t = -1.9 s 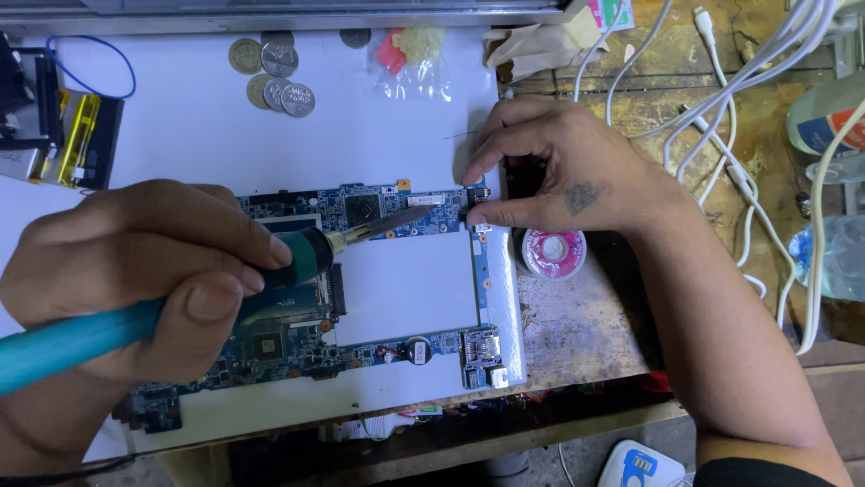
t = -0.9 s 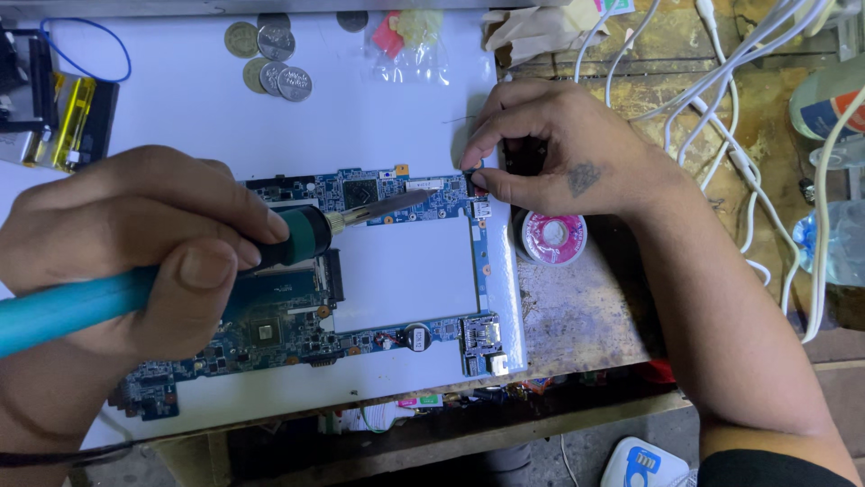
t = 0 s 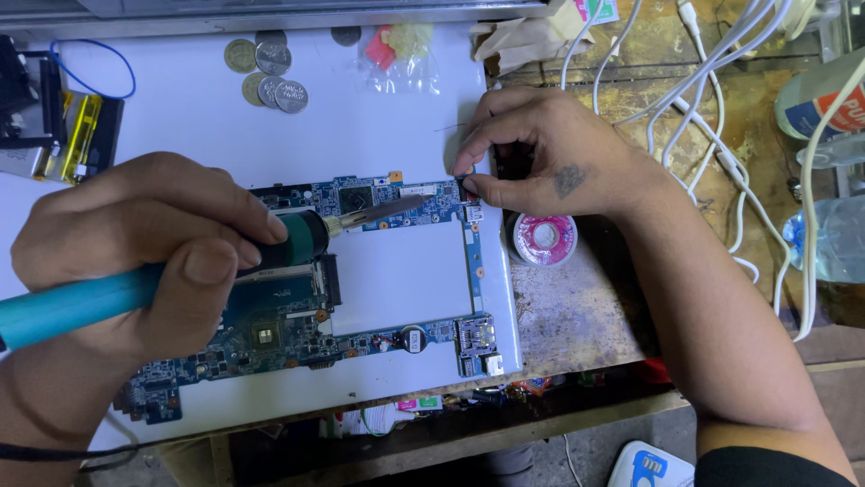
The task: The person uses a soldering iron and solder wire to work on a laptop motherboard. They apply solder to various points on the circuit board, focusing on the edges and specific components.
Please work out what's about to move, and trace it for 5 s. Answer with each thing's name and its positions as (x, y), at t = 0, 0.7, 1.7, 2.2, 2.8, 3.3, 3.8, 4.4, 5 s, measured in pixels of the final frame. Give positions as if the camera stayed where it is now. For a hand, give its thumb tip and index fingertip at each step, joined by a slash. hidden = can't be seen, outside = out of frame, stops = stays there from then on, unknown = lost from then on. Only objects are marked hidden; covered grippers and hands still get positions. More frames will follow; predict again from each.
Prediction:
teal and black soldering iron: (291, 239) (295, 238) (166, 173) (64, 133) (75, 159) (32, 140) outside outside outside
left hand: (236, 241)/(230, 246) (244, 252)/(233, 252) outside/(50, 154) outside outside outside outside outside outside
right hand: (480, 192)/(461, 169) (483, 190)/(465, 170) (487, 186)/(467, 163) (494, 184)/(474, 165) (497, 187)/(481, 167) (509, 180)/(490, 159) (521, 176)/(503, 154) (516, 183)/(502, 152) (508, 178)/(495, 161)

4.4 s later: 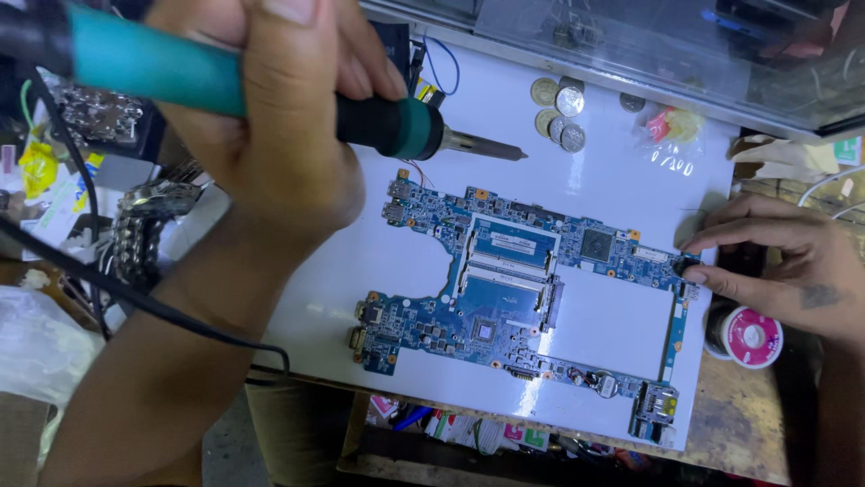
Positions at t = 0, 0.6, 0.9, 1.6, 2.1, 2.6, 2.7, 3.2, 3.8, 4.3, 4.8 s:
teal and black soldering iron: (406, 129) (405, 123) (357, 134) (470, 257) (467, 266) (461, 268) (463, 269) (462, 279) (465, 290) stops
left hand: (304, 5)/(330, 58) (328, 27)/(341, 78) (329, 72)/(325, 103) (434, 193)/(401, 219) (400, 268)/(409, 236) (426, 233)/(400, 237) (429, 242)/(403, 246) (398, 278)/(396, 266) (422, 301)/(409, 282) (427, 297)/(404, 285) (436, 294)/(414, 291)
right hand: (693, 281)/(690, 249) (697, 276)/(691, 257) (689, 279)/(682, 255) (680, 284)/(672, 260) stops

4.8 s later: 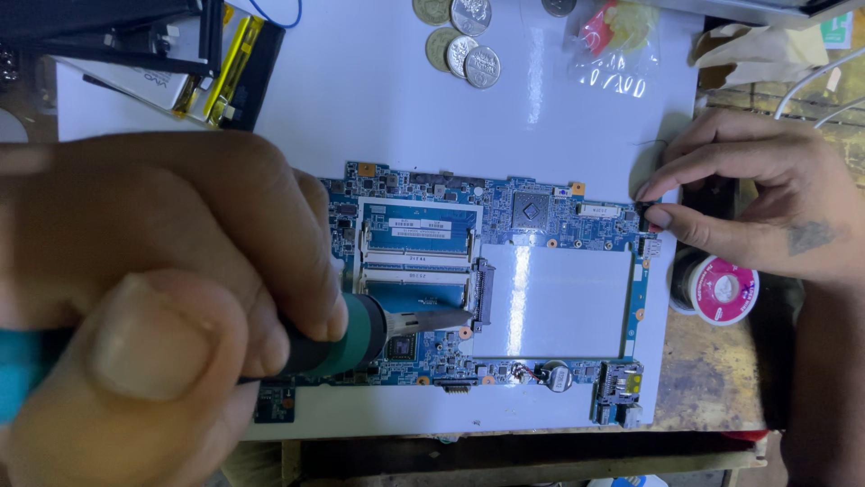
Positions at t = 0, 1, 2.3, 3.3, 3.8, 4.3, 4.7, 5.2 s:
teal and black soldering iron: (350, 334) (352, 337) (345, 334) (336, 321) (337, 297) (320, 289) (318, 288) (269, 239)
left hand: (272, 369)/(264, 347) (283, 374)/(253, 350) (282, 372)/(254, 336) (186, 308)/(238, 330) (284, 300)/(227, 289) (271, 286)/(194, 295) (268, 281)/(192, 289) (214, 198)/(180, 217)

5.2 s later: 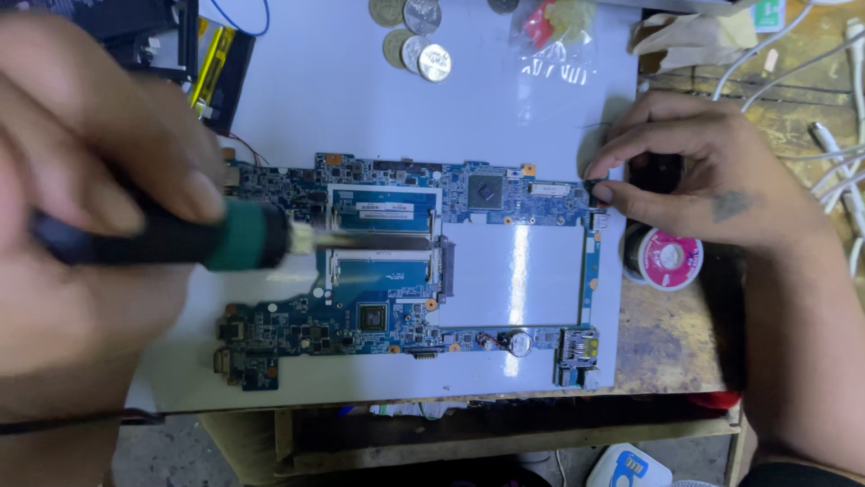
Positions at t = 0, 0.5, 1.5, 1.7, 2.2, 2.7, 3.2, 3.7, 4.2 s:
teal and black soldering iron: (235, 235) (226, 101) (261, 169) (259, 170) (269, 184) (280, 193) (285, 198) stops
left hand: (183, 200)/(152, 217) (64, 59)/(84, 104) outside/(144, 95) outside/(156, 107) outside/(162, 111) outside/(194, 115) (134, 6)/(197, 124) outside/(189, 126) (122, 11)/(188, 132)
right hand: (612, 204)/(595, 175) (605, 255)/(596, 182) (597, 253)/(610, 185) (602, 251)/(609, 183) (599, 246)/(605, 180) stops

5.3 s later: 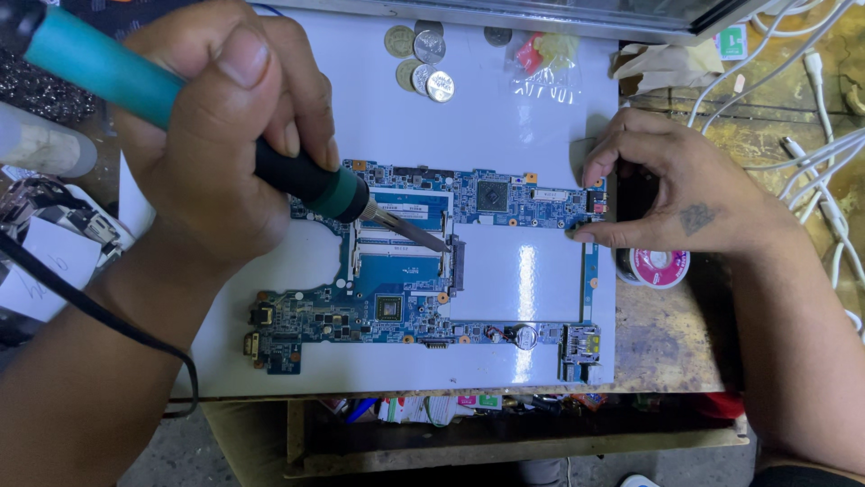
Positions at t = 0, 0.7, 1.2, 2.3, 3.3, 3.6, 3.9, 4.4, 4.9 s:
teal and black soldering iron: (331, 191) (330, 195) (327, 194) (334, 199) (329, 200) (332, 203) (338, 214) (347, 223) (345, 223)
left hand: (245, 48)/(265, 136) (244, 57)/(268, 140) (235, 65)/(262, 147) (260, 68)/(281, 135) (248, 65)/(271, 147) (257, 69)/(280, 142) (265, 88)/(278, 172) (278, 110)/(296, 188) (271, 107)/(285, 185)

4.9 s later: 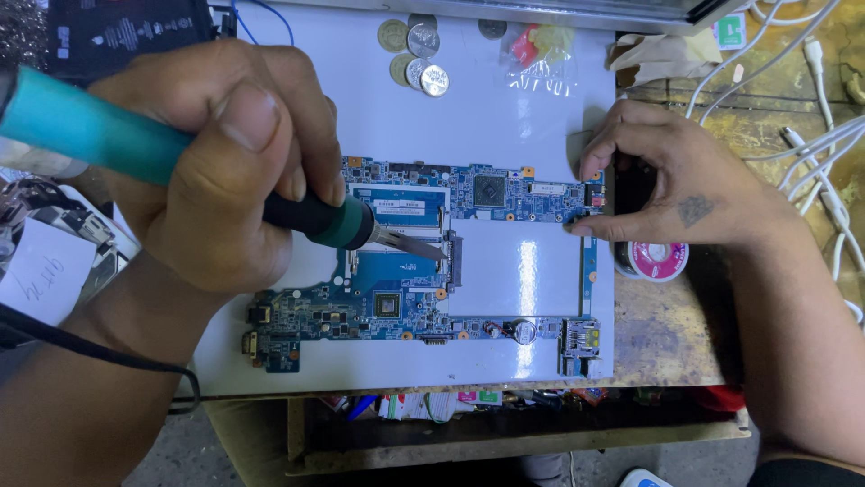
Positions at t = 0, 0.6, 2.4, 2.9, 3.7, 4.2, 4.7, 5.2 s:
teal and black soldering iron: (339, 222) (324, 204) hidden (308, 132) (277, 106) (270, 99) (385, 244) (484, 334)
left hand: (258, 101)/(277, 183) (223, 77)/(254, 158) unknown
right hand: (586, 236)/(591, 181) (588, 236)/(593, 181) (614, 209)/(597, 172) (607, 210)/(601, 169) (596, 214)/(598, 167) (595, 224)/(598, 179) (580, 232)/(585, 190) (572, 236)/(577, 195)

